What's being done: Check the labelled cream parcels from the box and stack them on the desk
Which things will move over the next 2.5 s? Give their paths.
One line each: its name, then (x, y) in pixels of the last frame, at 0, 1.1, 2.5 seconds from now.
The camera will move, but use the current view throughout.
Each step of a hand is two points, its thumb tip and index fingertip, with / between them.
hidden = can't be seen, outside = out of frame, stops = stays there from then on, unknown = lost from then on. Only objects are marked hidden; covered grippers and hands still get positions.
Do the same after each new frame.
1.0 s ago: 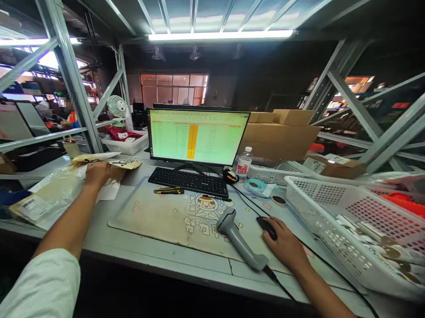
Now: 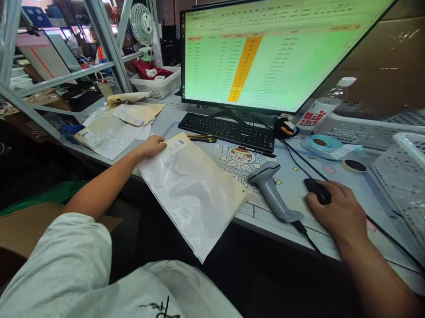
cream parcel with barcode label: (193, 190) (185, 175) (185, 161)
left hand: (166, 147)/(166, 149) (229, 186)/(232, 183) (208, 223)/(220, 206)

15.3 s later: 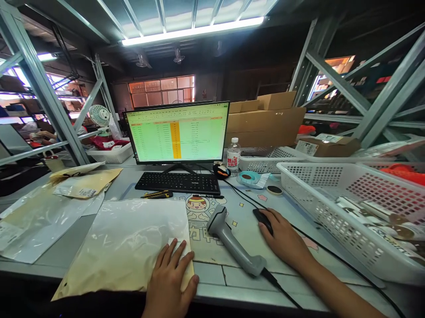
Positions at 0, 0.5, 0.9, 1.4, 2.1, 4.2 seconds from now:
black computer mouse: (263, 222) (263, 221) (263, 221) (263, 221) (263, 223) (256, 229)
right hand: (261, 220)/(259, 211) (261, 220)/(259, 211) (261, 220)/(258, 211) (261, 221)/(259, 211) (261, 222)/(259, 212) (252, 226)/(255, 215)

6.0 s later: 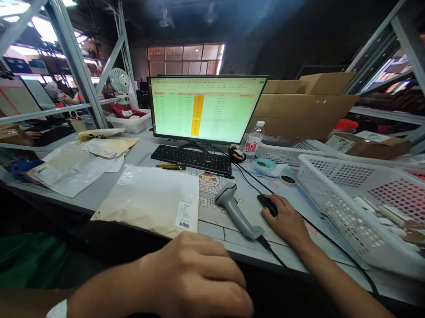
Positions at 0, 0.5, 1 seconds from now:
grey barcode scanner: (236, 211) (236, 211) (243, 201)
left hand: (241, 301)/outside (181, 250)/(183, 263) (187, 236)/(189, 257)
right hand: (265, 205)/(264, 196) (263, 198)/(267, 188) (231, 203)/(238, 209)

